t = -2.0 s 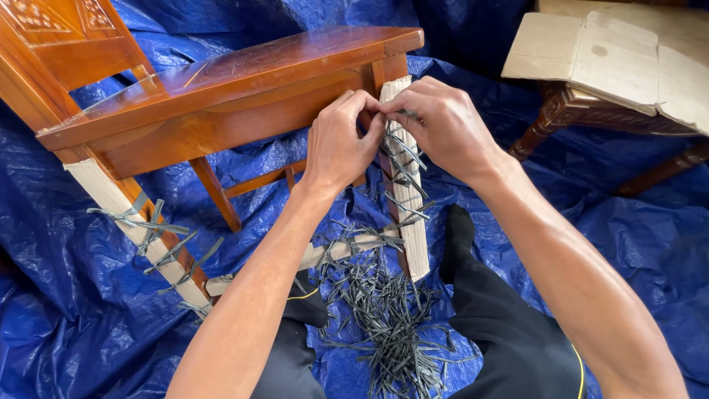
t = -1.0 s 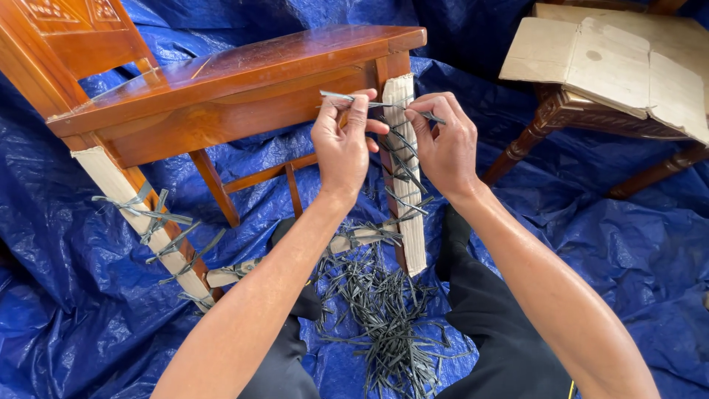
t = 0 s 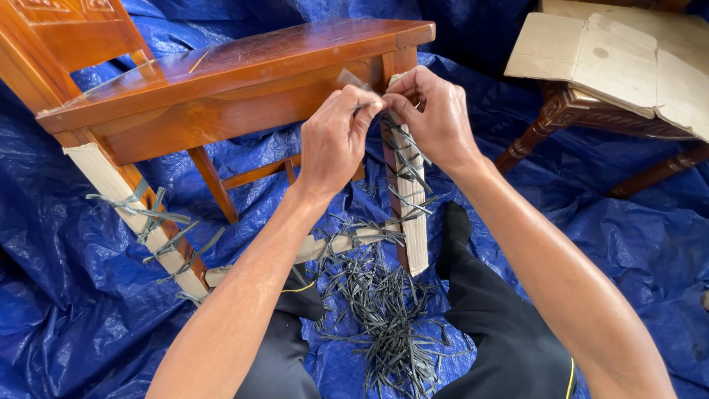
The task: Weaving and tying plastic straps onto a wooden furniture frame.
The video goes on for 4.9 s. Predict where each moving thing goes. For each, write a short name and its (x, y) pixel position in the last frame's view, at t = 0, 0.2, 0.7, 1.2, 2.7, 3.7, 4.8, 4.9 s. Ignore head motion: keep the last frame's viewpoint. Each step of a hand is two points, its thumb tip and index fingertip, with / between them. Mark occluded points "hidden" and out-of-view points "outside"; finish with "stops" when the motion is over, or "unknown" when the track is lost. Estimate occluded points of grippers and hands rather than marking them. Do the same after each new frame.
gray plastic strap: (382, 102) (384, 96) (399, 93) (400, 95) (399, 102) (392, 101) (400, 102) (403, 102)
left hand: (379, 101)/(374, 100) (384, 91)/(377, 91) (390, 105)/(393, 84) (392, 109)/(393, 99) (394, 112)/(389, 103) (387, 115)/(382, 110) (379, 112)/(374, 108) (379, 112)/(374, 109)
right hand: (388, 94)/(395, 95) (385, 102)/(387, 93) (399, 93)/(403, 96) (399, 90)/(406, 84) (401, 107)/(395, 110) (389, 101)/(390, 101) (426, 84)/(429, 90) (428, 88)/(428, 93)

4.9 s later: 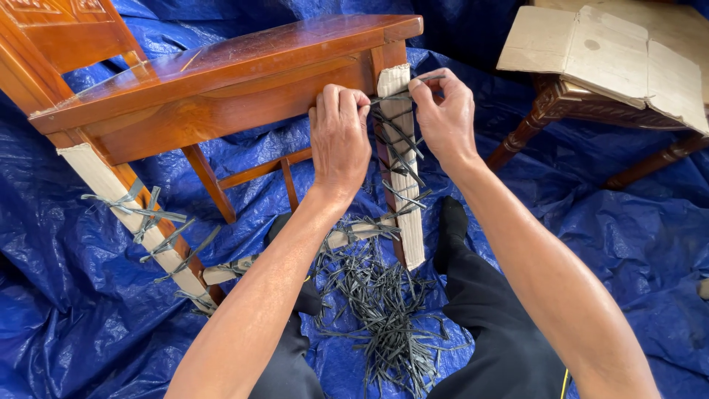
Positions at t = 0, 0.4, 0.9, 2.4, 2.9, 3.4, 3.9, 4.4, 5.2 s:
gray plastic strap: (391, 96) (420, 105) stops
gray plastic strap: hidden hidden hidden (396, 332) (416, 309) (502, 250) (422, 225) (410, 217) (432, 254)
left hand: (367, 106)/(362, 103) (343, 154)/(339, 140) (215, 306)/(251, 311) outside (205, 383)/(210, 384) (395, 313)/(392, 302) (385, 244)/(384, 232) (393, 228)/(395, 225) (382, 260)/(386, 274)
right hand: (414, 82)/(415, 87) (439, 231)/(439, 229) (415, 359)/(416, 349) (391, 341)/(394, 332) (410, 324)/(413, 321) (496, 247)/(490, 244) (444, 219)/(441, 217) (425, 219)/(420, 214) (456, 257)/(437, 247)

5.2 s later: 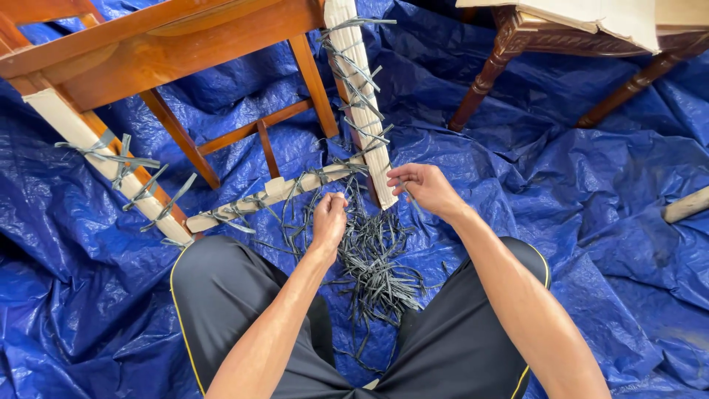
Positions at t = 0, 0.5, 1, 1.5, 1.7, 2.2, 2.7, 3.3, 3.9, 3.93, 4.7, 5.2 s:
gray plastic strap: (385, 184) (384, 181) (378, 183) (371, 182) (374, 183) (384, 184) (374, 185) (372, 181) (377, 173) (377, 172) (384, 182) (379, 175)
left hand: (341, 194)/(346, 206) (343, 195)/(350, 205) (346, 179)/(349, 187) (364, 191)/(361, 203) (373, 200)/(368, 206) (393, 183)/(386, 192) (370, 179)/(375, 175) (369, 178)/(373, 191) (350, 181)/(352, 181) (350, 180)/(353, 180) (346, 176)/(350, 174) (345, 177)/(350, 175)
right hand: (406, 183)/(389, 176) (398, 179)/(390, 174) (397, 182)/(385, 174) (388, 180)/(377, 171) (382, 175)/(380, 167) (382, 192)/(374, 181) (381, 184)/(377, 180) (381, 191)/(378, 181) (392, 167)/(396, 166) (393, 166)/(397, 166) (395, 186)/(396, 188) (381, 181)/(396, 164)

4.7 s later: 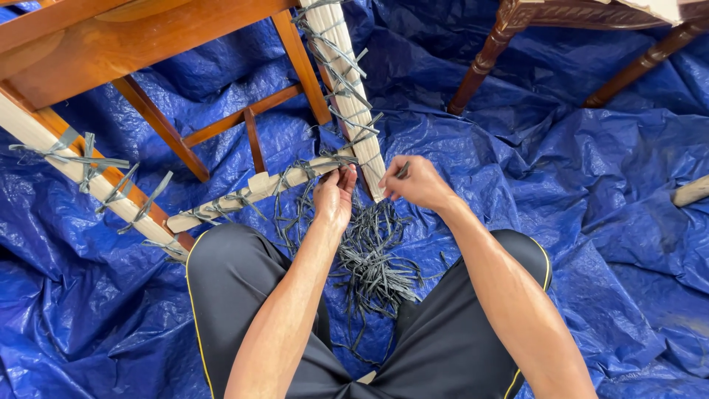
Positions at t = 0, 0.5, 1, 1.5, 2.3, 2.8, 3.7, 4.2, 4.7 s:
gray plastic strap: (374, 173) (369, 165) (362, 167) (360, 172) (364, 172) stops
left hand: (335, 167)/(340, 164) (334, 168)/(339, 166) (333, 170)/(338, 169) (359, 171)/(359, 176) (354, 166)/(359, 172) (356, 169)/(361, 177) (359, 174)/(361, 179) (358, 172)/(356, 177) (362, 173)/(357, 166)
right hand: (385, 178)/(387, 180) (370, 173)/(386, 154) (371, 161)/(376, 165) (371, 167)/(371, 170) (362, 182)/(359, 188) (361, 181)/(356, 184) (369, 175)/(366, 171) (367, 169)/(368, 166) (367, 168)/(367, 164)

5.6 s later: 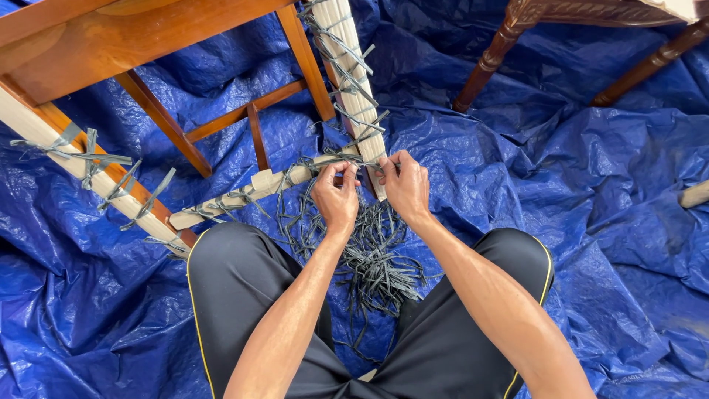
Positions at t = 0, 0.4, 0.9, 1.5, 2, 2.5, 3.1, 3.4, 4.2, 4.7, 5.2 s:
gray plastic strap: hidden hidden hidden hidden (346, 250) (359, 233) (381, 223) (372, 205) (386, 170) (390, 181) (388, 177)
left hand: (354, 164)/(352, 166) (347, 170)/(345, 167) (344, 244)/(343, 235) (341, 257)/(340, 249) (344, 256)/(347, 250) (360, 227)/(363, 225) (370, 218)/(380, 221) (344, 199)/(353, 197) (358, 180)/(358, 169) (370, 190)/(374, 185) (367, 182)/(369, 182)
right hand: (383, 159)/(386, 169) (403, 161)/(407, 158) (401, 212)/(405, 208) (402, 217)/(404, 213) (398, 220)/(400, 215) (398, 221)/(400, 218) (382, 240)/(370, 215) (385, 226)/(382, 234) (411, 170)/(404, 165) (407, 178)/(394, 170) (406, 176)/(400, 171)

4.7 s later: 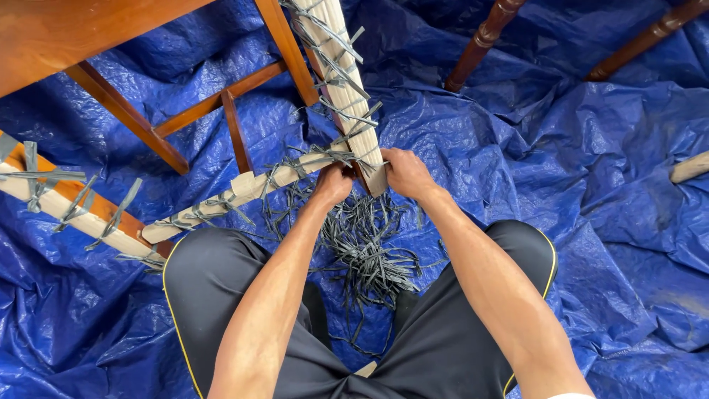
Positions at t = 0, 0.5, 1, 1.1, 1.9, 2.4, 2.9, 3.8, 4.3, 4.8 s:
gray plastic strap: (371, 166) (368, 163) (353, 179) (349, 182) (344, 183) (343, 187) (331, 191) (343, 191) stops
left hand: (350, 176)/(355, 170) (347, 168)/(349, 168) (324, 175)/(321, 181) (327, 179)/(322, 186) (344, 193)/(342, 174) (343, 190)/(343, 181) (325, 190)/(325, 184) (348, 199)/(344, 202) (347, 195)/(342, 199) (342, 197)/(348, 184)
right hand: (389, 164)/(374, 155) (387, 162)/(381, 157) (376, 182)/(381, 181) (368, 186)/(375, 184) (345, 201)/(347, 195) (346, 186)/(351, 183) (352, 192)/(351, 187) (350, 193)/(346, 187) (352, 196)/(344, 188) (354, 197)/(350, 192)

